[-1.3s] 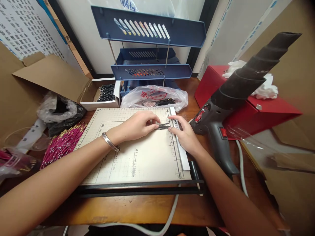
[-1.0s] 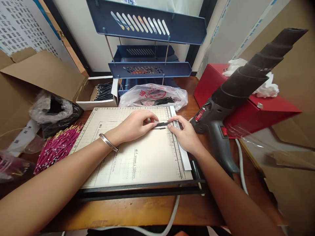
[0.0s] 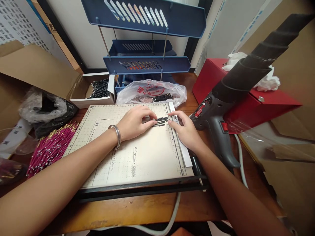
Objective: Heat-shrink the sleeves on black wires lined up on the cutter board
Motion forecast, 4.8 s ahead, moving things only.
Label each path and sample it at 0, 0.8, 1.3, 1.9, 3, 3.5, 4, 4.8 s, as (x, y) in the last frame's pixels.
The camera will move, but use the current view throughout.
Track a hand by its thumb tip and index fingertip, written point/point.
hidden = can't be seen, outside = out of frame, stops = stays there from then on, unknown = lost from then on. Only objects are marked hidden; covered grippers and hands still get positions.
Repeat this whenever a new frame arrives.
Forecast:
bunch of black wires: (159, 121) (161, 121) (166, 122) (164, 122) (168, 120) (170, 121) (160, 122) (162, 122)
left hand: (156, 121)/(155, 122) (153, 131)/(163, 126) (160, 135)/(169, 126) (157, 132)/(164, 130) (162, 132)/(168, 123) (164, 131)/(170, 121) (159, 126)/(162, 121) (154, 121)/(157, 121)
right hand: (169, 121)/(168, 116) (169, 121)/(169, 120) (169, 121)/(169, 118) (170, 121)/(170, 116) (169, 124)/(171, 115) (172, 127)/(171, 115) (171, 120)/(167, 116) (163, 126)/(162, 109)

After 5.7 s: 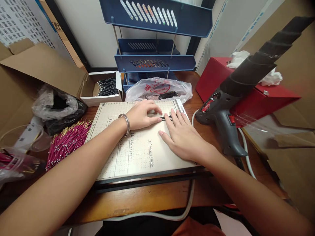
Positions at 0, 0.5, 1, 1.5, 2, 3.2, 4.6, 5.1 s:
bunch of black wires: (164, 118) (165, 118) (165, 118) (165, 118) (165, 118) (164, 118) (179, 116) (174, 116)
left hand: (161, 118)/(161, 116) (158, 116)/(159, 115) (157, 117)/(161, 107) (157, 119)/(161, 106) (157, 118)/(162, 107) (157, 116)/(161, 107) (178, 133)/(177, 118) (171, 112)/(171, 112)
right hand: (158, 132)/(163, 116) (158, 132)/(164, 115) (157, 133)/(163, 114) (158, 133)/(164, 114) (158, 132)/(164, 114) (157, 132)/(164, 114) (188, 91)/(182, 89) (181, 94)/(181, 91)

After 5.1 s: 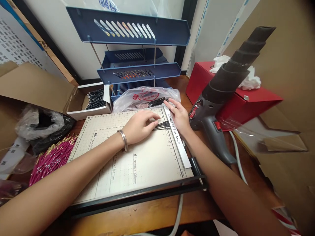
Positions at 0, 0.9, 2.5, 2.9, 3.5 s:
right hand: (167, 103)/(168, 99) (166, 112)/(165, 100) unknown

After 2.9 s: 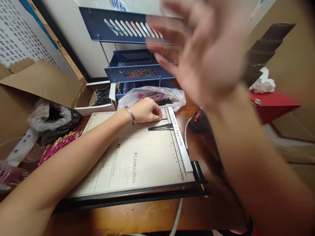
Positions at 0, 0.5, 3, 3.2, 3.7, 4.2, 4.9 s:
black wire with sleeve: (161, 119) (160, 118) (161, 115) stops
left hand: (159, 117)/(160, 121) (159, 116)/(158, 119) (159, 115)/(157, 116) stops

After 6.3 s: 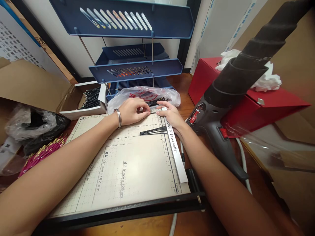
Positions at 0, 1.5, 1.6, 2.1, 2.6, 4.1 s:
left hand: (149, 113)/(148, 114) (158, 125)/(156, 129) (158, 126)/(156, 129) (149, 118)/(149, 121) (147, 115)/(146, 117) (149, 114)/(147, 117)

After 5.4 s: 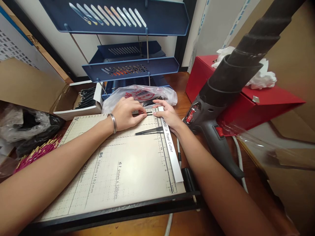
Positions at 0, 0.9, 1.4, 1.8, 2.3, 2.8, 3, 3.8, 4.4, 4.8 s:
left hand: (146, 114)/(143, 117) (146, 113)/(144, 116) (146, 113)/(143, 116) (146, 113)/(144, 116) (148, 113)/(145, 116) (154, 125)/(152, 128) (155, 127)/(153, 129) (148, 119)/(144, 121) (146, 116)/(143, 118) (148, 117)/(147, 118)

